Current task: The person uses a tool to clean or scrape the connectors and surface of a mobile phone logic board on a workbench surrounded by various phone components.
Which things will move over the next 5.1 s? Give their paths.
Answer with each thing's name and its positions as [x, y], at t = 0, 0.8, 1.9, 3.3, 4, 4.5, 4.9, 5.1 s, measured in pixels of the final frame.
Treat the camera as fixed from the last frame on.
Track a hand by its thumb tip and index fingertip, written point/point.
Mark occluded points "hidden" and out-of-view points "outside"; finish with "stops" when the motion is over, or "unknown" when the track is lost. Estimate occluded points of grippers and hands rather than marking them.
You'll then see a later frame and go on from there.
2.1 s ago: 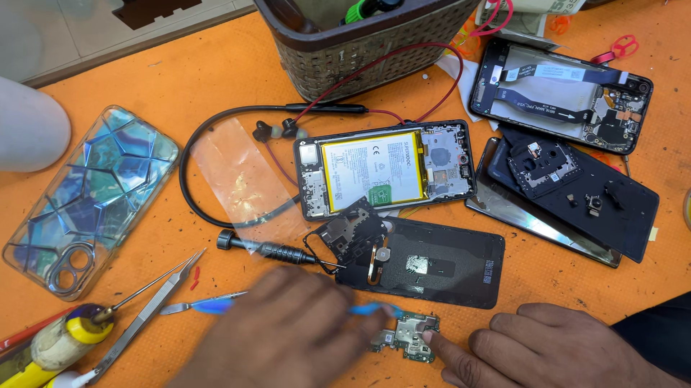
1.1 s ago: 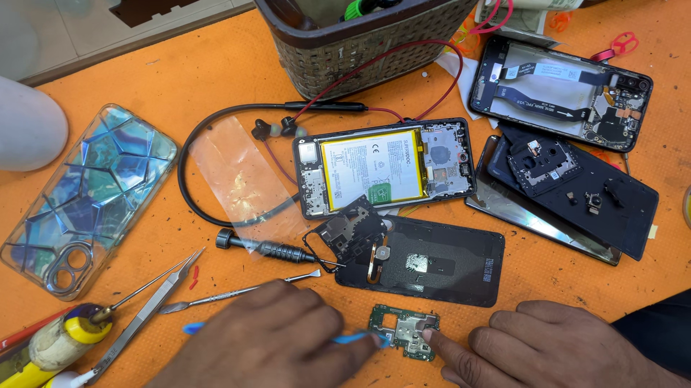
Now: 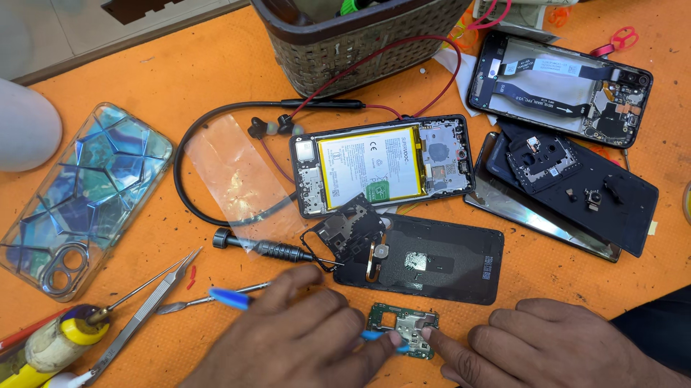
blue toothbrush: [310, 322] [313, 326] [336, 326] [299, 303] [275, 303] [291, 315] [298, 324] [287, 323]
left hand: [374, 371]/[380, 359] [390, 363]/[395, 354] [391, 347]/[410, 325] [359, 336]/[379, 312] [324, 324]/[354, 291] [347, 351]/[360, 331] [341, 363]/[362, 340] [352, 360]/[370, 344]
right hand: [473, 372]/[442, 341] [472, 370]/[443, 341] [463, 359]/[479, 362] [457, 367]/[437, 343] [431, 368]/[428, 326] [441, 347]/[444, 328] [441, 368]/[448, 323] [443, 373]/[448, 324]

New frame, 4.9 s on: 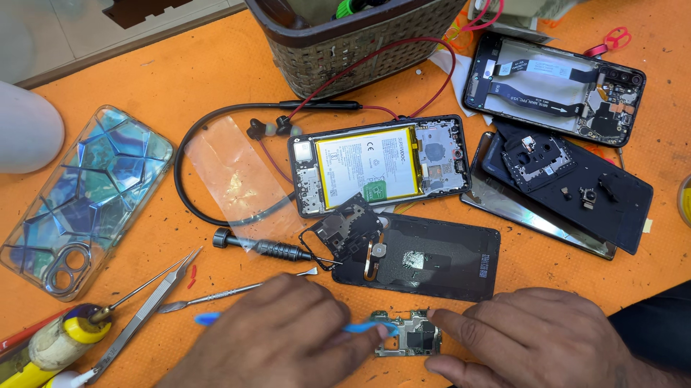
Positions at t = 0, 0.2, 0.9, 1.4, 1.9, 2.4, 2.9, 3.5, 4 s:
blue toothbrush: [297, 323] [287, 323] [322, 333] [339, 335] [320, 328] [288, 336] [282, 325] [289, 342] [277, 345]
left hand: [340, 362]/[361, 338] [352, 358]/[369, 342] [416, 351]/[400, 343] [423, 346]/[417, 330] [379, 352]/[396, 327] [343, 352]/[352, 333] [344, 350]/[362, 330] stops
right hand: [440, 366]/[446, 321] [443, 371]/[447, 322] [455, 363]/[449, 314] [455, 363]/[449, 314] [453, 368]/[458, 317] [451, 367]/[448, 316] [452, 363]/[447, 312] [446, 368]/[445, 316] [452, 365]/[446, 312]

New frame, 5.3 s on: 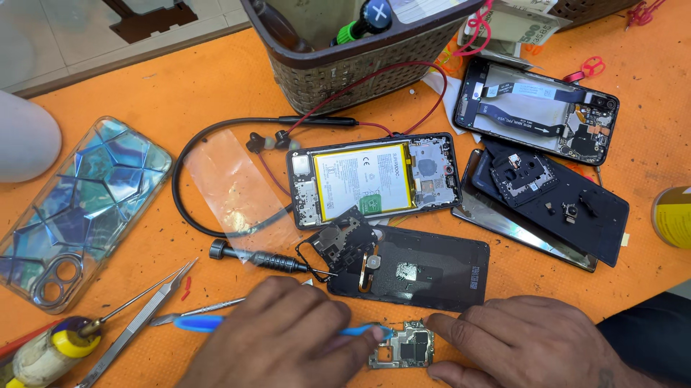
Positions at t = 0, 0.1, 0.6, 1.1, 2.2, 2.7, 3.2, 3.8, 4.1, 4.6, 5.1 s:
blue toothbrush: [283, 328] [294, 331] [262, 326] [290, 346] [297, 351] [296, 349] [315, 352] [314, 347] [310, 348] [304, 345] [289, 349]
small green phone logic board: [402, 345] [399, 344] [400, 345] [391, 350] stops
left hand: [368, 362]/[371, 347] [366, 364]/[377, 342] [333, 363]/[353, 334] [316, 365]/[348, 327] [359, 358]/[371, 336] [338, 366]/[368, 337] [343, 360]/[379, 334] [338, 358]/[373, 330] [337, 357]/[374, 332] [334, 361]/[369, 333] [341, 363]/[371, 334]
right hand: [442, 375]/[436, 322] [443, 375]/[436, 322] [444, 376]/[422, 324] [427, 362]/[419, 344] [431, 370]/[400, 345] [429, 371]/[399, 343] [429, 371]/[401, 344] [426, 382]/[399, 346] stops

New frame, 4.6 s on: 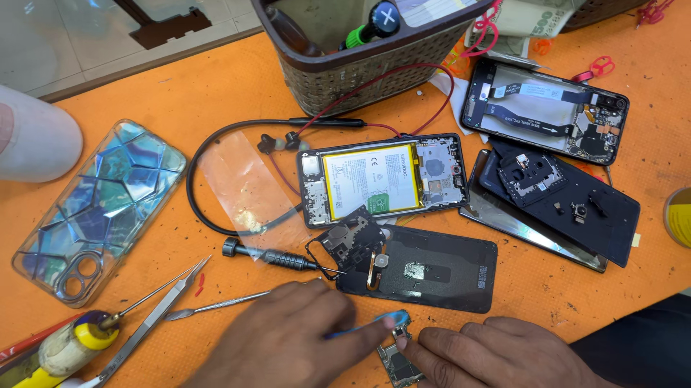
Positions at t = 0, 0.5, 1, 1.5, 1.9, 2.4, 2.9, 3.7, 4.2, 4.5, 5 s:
blue toothbrush: [313, 342] [298, 345] [323, 350] [298, 347] [274, 340] [279, 332] [288, 345] [330, 333] [320, 325] [301, 338] [280, 335]
small green phone logic board: [397, 351] [395, 349] [398, 354] [396, 352] [396, 349] [377, 351] [390, 349] [401, 349] [392, 351] stops
left hand: [342, 358]/[377, 332] [349, 360]/[378, 333] [360, 360]/[378, 334] [372, 357]/[391, 332] [325, 351]/[349, 328] [329, 343]/[350, 314] [341, 367]/[364, 342] [400, 353]/[411, 332] [390, 354]/[403, 331] [375, 359]/[392, 336] [350, 363]/[375, 336]
right hand: [434, 386]/[410, 345] [432, 384]/[408, 344] [431, 385]/[408, 343] [437, 383]/[411, 347] [454, 377]/[408, 356] [422, 365]/[395, 339] [422, 370]/[402, 357] [442, 371]/[425, 352] [432, 375]/[418, 356] [430, 379]/[414, 355] [441, 380]/[420, 364]

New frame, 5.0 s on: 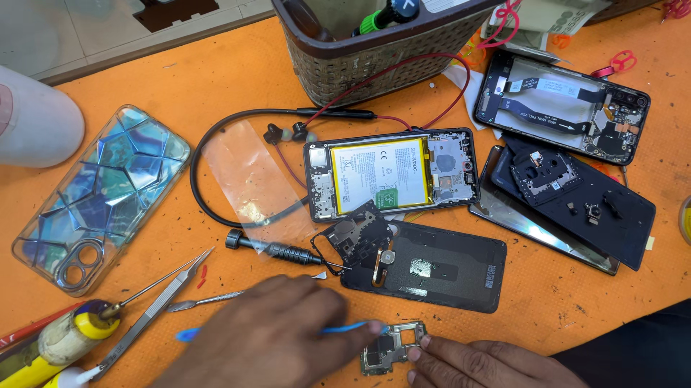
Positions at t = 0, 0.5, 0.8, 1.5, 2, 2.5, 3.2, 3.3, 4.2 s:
blue toothbrush: [283, 332] [275, 347] [269, 364] [296, 361] [316, 352] [323, 346] [336, 347] [310, 352] [322, 351]
small green phone logic board: [393, 347] [393, 347] [397, 352] [400, 349] [404, 350] [402, 352] [407, 354] [404, 351] [403, 357]
left hand: [354, 361]/[380, 335] [332, 366]/[358, 339] [329, 381]/[336, 363] [349, 369]/[369, 341] [374, 354]/[388, 332] [368, 356]/[390, 326] [367, 362]/[396, 330] [364, 366]/[398, 333] [355, 366]/[388, 332]
right hand: [444, 379]/[424, 362] [438, 379]/[417, 367] [415, 374]/[412, 338] [418, 369]/[403, 349] [433, 373]/[406, 351] [429, 375]/[405, 353] [432, 376]/[407, 355] stops

